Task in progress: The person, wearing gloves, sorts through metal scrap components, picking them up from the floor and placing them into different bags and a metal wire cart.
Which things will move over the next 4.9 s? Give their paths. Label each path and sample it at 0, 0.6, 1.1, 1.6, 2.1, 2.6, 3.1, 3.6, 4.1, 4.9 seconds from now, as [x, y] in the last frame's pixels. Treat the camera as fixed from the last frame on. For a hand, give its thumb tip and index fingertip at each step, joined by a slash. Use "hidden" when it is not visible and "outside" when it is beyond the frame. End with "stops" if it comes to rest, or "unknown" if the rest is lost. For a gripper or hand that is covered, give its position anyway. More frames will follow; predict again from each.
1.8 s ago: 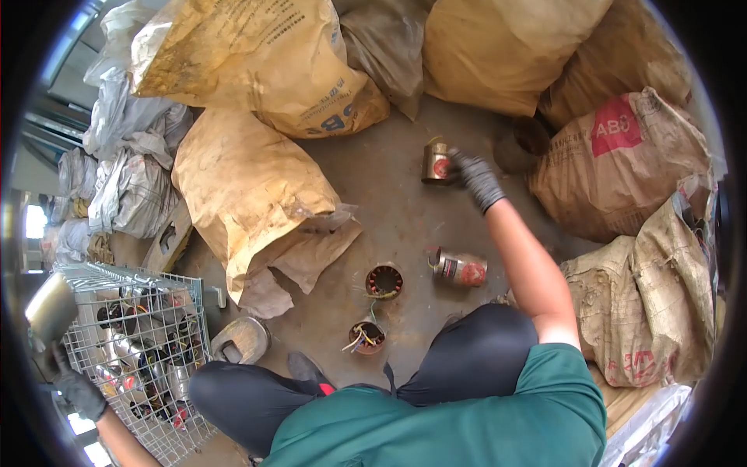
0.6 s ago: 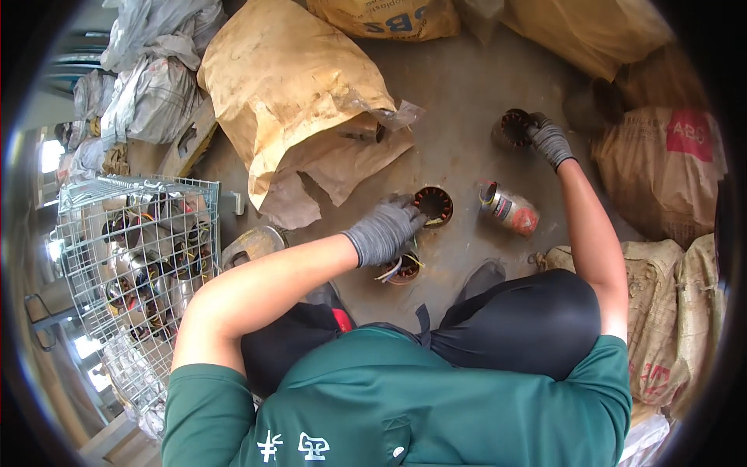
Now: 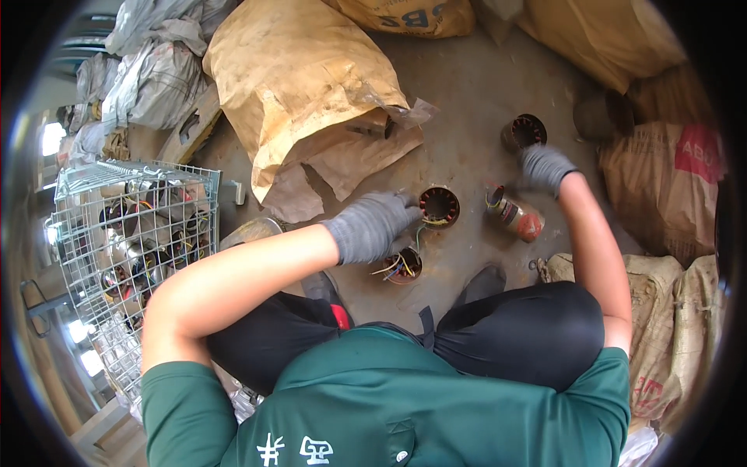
steel motor stator with small red label: [524, 133] [524, 133] [524, 133] [524, 133] [524, 133] [529, 137] [533, 139] [528, 131] [508, 165] hidden
motor stator with large red label and wires: [516, 215] [494, 172] [397, 211] [383, 233] [111, 272] hidden hidden hidden hidden hidden
motor stator with copper coils and green wire: [438, 208] [438, 208] [438, 208] [438, 208] [438, 208] [438, 208] [438, 208] [438, 208] [417, 200] hidden
left hand: [405, 238]/[418, 214] [352, 228]/[360, 187] [383, 228]/[386, 135] [371, 187]/[363, 175] [50, 270]/[77, 245] [43, 271]/[43, 271] [288, 237]/[291, 224] [422, 251]/[433, 241] [421, 232]/[425, 226] [314, 237]/[312, 215]
right hand: [519, 183]/[526, 166] [495, 200]/[488, 158] [407, 260]/[379, 172] [403, 270]/[360, 193] [443, 205]/[425, 131] [495, 117]/[488, 122] [548, 138]/[551, 132] [518, 150]/[506, 122] [495, 173]/[495, 168] [594, 105]/[603, 105]

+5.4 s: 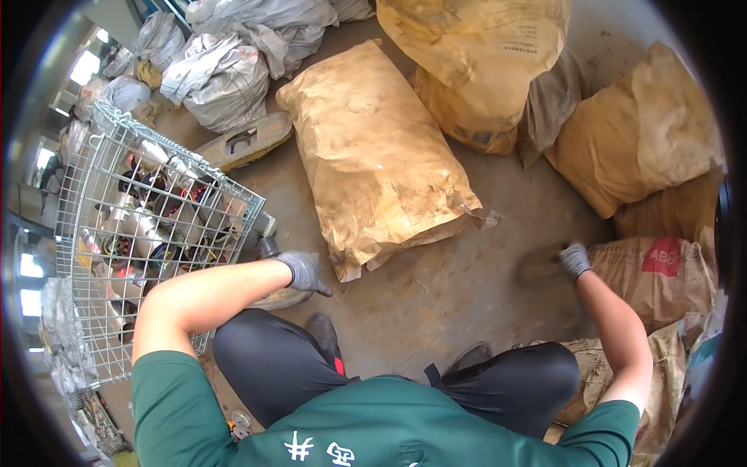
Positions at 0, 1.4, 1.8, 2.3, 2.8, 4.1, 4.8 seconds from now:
tan sack with white lining: [373, 158] [430, 219] [654, 285] hidden [566, 37] [595, 145] [634, 127]
left hand: [315, 302]/[297, 269] [245, 252]/[252, 245] [364, 193]/[376, 216] [596, 125]/[589, 150] [555, 159]/[552, 173] [512, 89]/[496, 95] [630, 206]/[599, 212]
right hand: [536, 248]/[536, 247] [551, 334]/[555, 293] [645, 341]/[639, 315] unknown

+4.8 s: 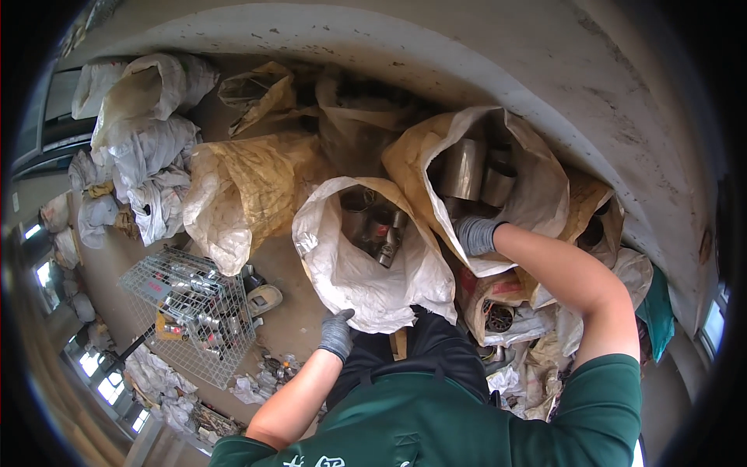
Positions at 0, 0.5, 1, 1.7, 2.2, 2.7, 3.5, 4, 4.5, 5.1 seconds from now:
tan sack with white lining: [371, 251] [374, 252] [368, 248] [371, 243] [367, 244] [364, 243] [355, 242] [356, 243] [359, 240] [360, 236]
steel motor stator with yellow wire: [462, 169] [463, 174] [441, 233] [371, 250] [384, 254] stops
steel motor stator with red coils: hidden hidden hidden hidden [458, 167] [489, 208] hidden hidden hidden hidden
steel motor stator with orange coils and green wires: hidden hidden hidden hidden hidden hidden hidden hidden [486, 156] [454, 263]
left hand: [346, 311]/[341, 304] [346, 312]/[339, 299] [338, 307]/[333, 290] [334, 306]/[332, 295] [331, 307]/[329, 295] [331, 304]/[331, 297] [329, 297]/[327, 289] [333, 300]/[329, 289] [337, 296]/[331, 287] [388, 280]/[405, 260]
right hand: [450, 229]/[448, 223] [470, 180]/[464, 160] [481, 273]/[485, 236] [375, 266]/[377, 250] [455, 167]/[450, 159] [501, 252]/[495, 240] [470, 207]/[468, 191] [475, 153]/[479, 145] [476, 161]/[477, 152] [473, 311]/[473, 297]

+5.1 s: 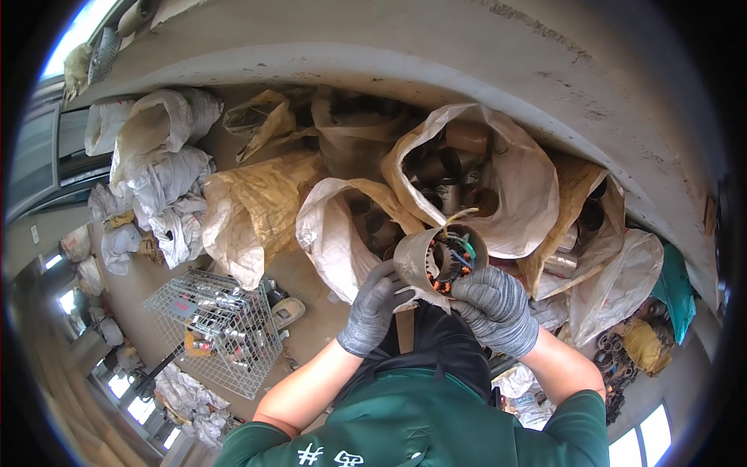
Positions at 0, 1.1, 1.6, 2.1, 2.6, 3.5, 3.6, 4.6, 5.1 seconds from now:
tan sack with white lining: [356, 236] [356, 236] [356, 236] [356, 236] [356, 236] [356, 236] [356, 236] [360, 232] [372, 246]
steel motor stator with orange coils and green wires: [440, 262] [372, 303] [345, 295] [282, 335] [199, 377] hidden hidden hidden hidden
tarnished motor stator with red coils and colored wires: hidden hidden [483, 151] [475, 226] [288, 305] [259, 334] [260, 335] [209, 352] hidden
left hand: [380, 280]/[401, 262] [343, 278]/[370, 269] [303, 303]/[335, 283] [258, 349]/[272, 335] [193, 388]/[199, 387] [245, 338]/[241, 326] [248, 340]/[244, 327] [213, 349]/[213, 348] [326, 317]/[327, 308]
right hand: [457, 305]/[454, 292] [485, 145]/[488, 139] [479, 124]/[479, 124] [466, 255]/[464, 234] [304, 310]/[306, 308] [272, 346]/[266, 342] [273, 346]/[267, 343] [341, 318]/[334, 309] [490, 178]/[492, 172]

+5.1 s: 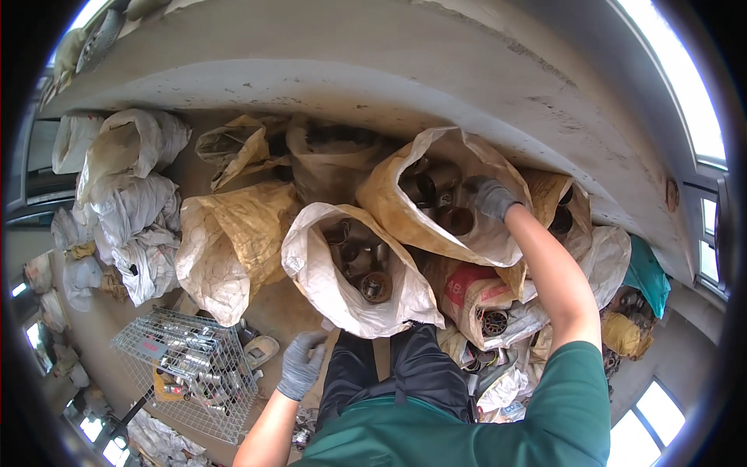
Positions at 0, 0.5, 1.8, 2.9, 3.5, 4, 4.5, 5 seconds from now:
steel motor stator with yellow, green and blue wires: hidden hidden [454, 218] [268, 346] [178, 407] hidden hidden hidden
steel motor stator with green and white wires: hidden hidden [475, 174] [330, 289] [329, 280] [328, 307] [309, 347] [203, 379]
left hand: [322, 346]/[322, 336] [387, 320]/[386, 305] [386, 308]/[384, 298] [259, 353]/[266, 342] [175, 408]/[177, 406] [249, 351]/[245, 341] [304, 354]/[288, 331] [199, 392]/[195, 389]
right hand: [468, 195]/[468, 191] [414, 177]/[416, 168] [476, 200]/[475, 188] [344, 316]/[346, 310] [367, 277]/[360, 282] [348, 329]/[353, 323] [325, 374]/[323, 368] [321, 370]/[305, 364]

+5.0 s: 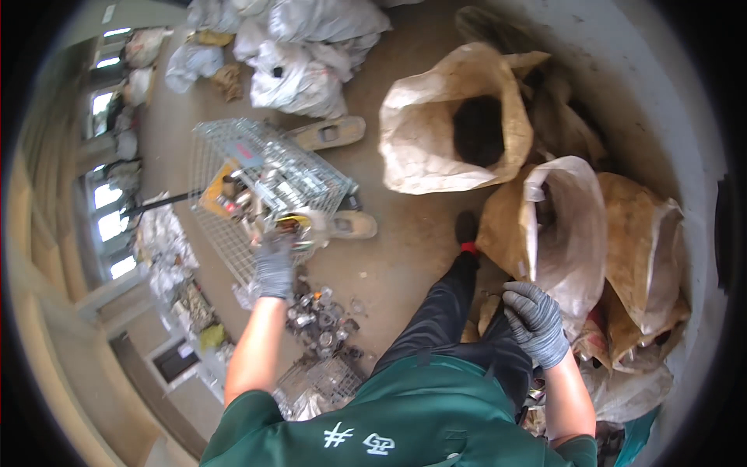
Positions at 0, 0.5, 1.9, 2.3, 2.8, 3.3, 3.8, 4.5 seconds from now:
tan sack with white lining: [549, 239] [555, 232] [573, 224] stops
steel motor stator with green sticker: hidden hidden [620, 224] [631, 280] [635, 301] [639, 289] [579, 281] [462, 271]
polished steel motor casing: hidden hidden hidden hidden hidden hidden [601, 208] [655, 281]
left hand: [285, 242]/[281, 236] [322, 187]/[320, 182] [617, 268]/[629, 248] [640, 293]/[661, 263] [632, 331]/[649, 309] [621, 326]/[639, 311] [573, 309]/[566, 282] [436, 277]/[433, 266]
right hand: [507, 312]/[504, 297] [597, 330]/[606, 317] [636, 230]/[630, 230] [652, 281]/[644, 278] [642, 282]/[629, 275] [635, 238]/[630, 228] [578, 218]/[573, 206] [654, 303]/[651, 291]

